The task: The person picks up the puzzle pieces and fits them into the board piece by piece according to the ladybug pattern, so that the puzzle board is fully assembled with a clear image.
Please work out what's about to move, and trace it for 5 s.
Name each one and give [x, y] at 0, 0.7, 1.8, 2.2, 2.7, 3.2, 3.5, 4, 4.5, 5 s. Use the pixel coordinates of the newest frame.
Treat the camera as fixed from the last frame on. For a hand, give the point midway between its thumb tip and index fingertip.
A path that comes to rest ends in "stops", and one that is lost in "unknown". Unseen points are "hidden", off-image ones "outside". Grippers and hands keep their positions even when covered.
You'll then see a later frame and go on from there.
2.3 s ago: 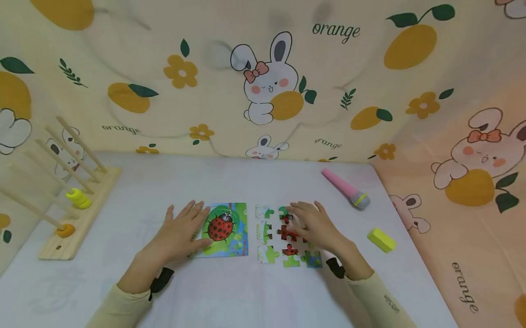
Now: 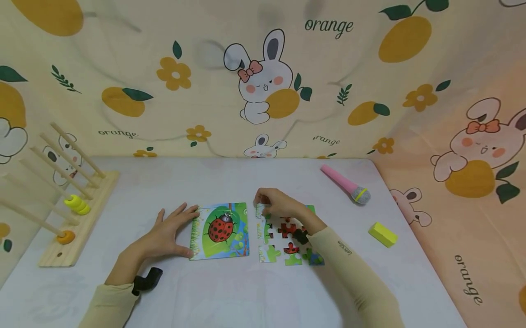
pale blue corner puzzle piece: [261, 210] [213, 210] [203, 215] stops
right hand: [263, 208] [219, 207] [212, 218] [213, 235] [209, 236] [211, 228] [250, 208] [285, 207] [286, 212] [287, 213]

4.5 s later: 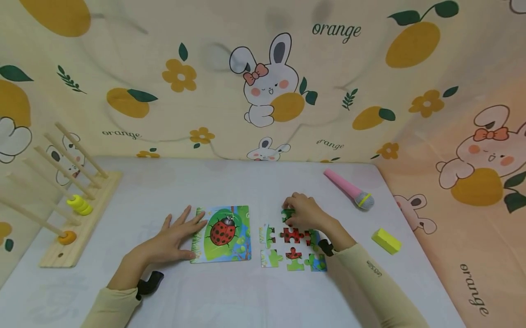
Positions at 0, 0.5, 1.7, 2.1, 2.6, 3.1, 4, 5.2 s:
green leaf puzzle piece: [288, 214] [288, 214] [246, 213] [226, 216] stops
right hand: [289, 216] [290, 217] [250, 205] [230, 213] [227, 217] [223, 215] [222, 214] [223, 236]

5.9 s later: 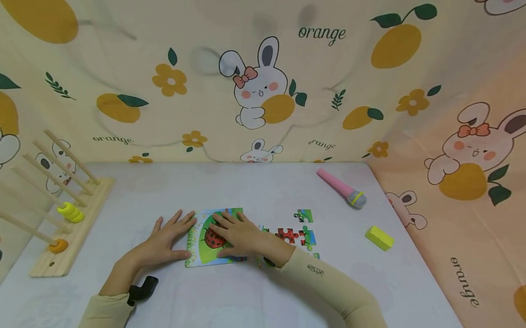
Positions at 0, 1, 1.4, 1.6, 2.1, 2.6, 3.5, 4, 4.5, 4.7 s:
ladybug head puzzle piece: [304, 216] [304, 216] [304, 216] [304, 216] [302, 213] [303, 214] [303, 217] [273, 211] [232, 215] [230, 215]

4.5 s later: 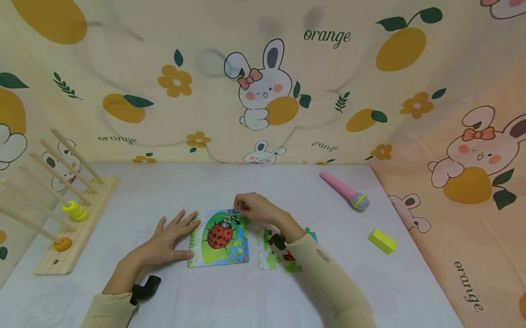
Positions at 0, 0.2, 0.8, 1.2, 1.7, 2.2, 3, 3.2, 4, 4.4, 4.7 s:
right hand: [242, 213] [239, 214] [233, 214] [233, 217] [232, 218] [232, 220] [232, 221] [232, 221] [230, 224] [232, 236] [232, 236]

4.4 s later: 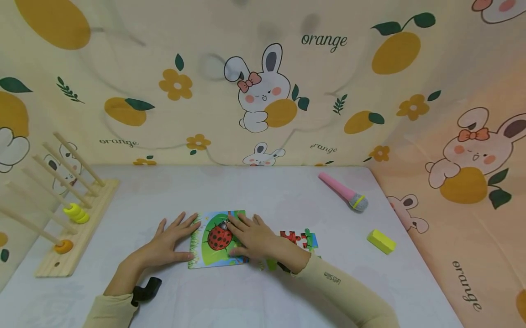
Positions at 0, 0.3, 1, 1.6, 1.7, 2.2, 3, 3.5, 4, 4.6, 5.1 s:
grass and leaf edge puzzle piece: [261, 239] [261, 239] [261, 239] [261, 239] [261, 239] [264, 238] [263, 237] [261, 236] [238, 225] [203, 236] [203, 236]
right hand: [232, 237] [232, 238] [232, 239] [249, 228] [259, 229] [266, 238] [267, 237] [263, 235] [242, 221] [207, 233] [205, 235]

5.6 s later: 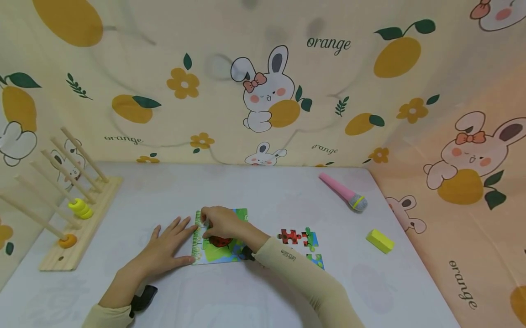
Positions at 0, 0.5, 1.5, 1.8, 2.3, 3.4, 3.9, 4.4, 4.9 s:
red spotted puzzle piece: [289, 236] [289, 236] [289, 236] [289, 236] [289, 236] [288, 236] [289, 235] [290, 235] [281, 228]
right hand: [207, 230] [207, 247] [209, 258] [209, 259] [211, 260] [287, 232] [291, 235] [292, 236] [281, 230]

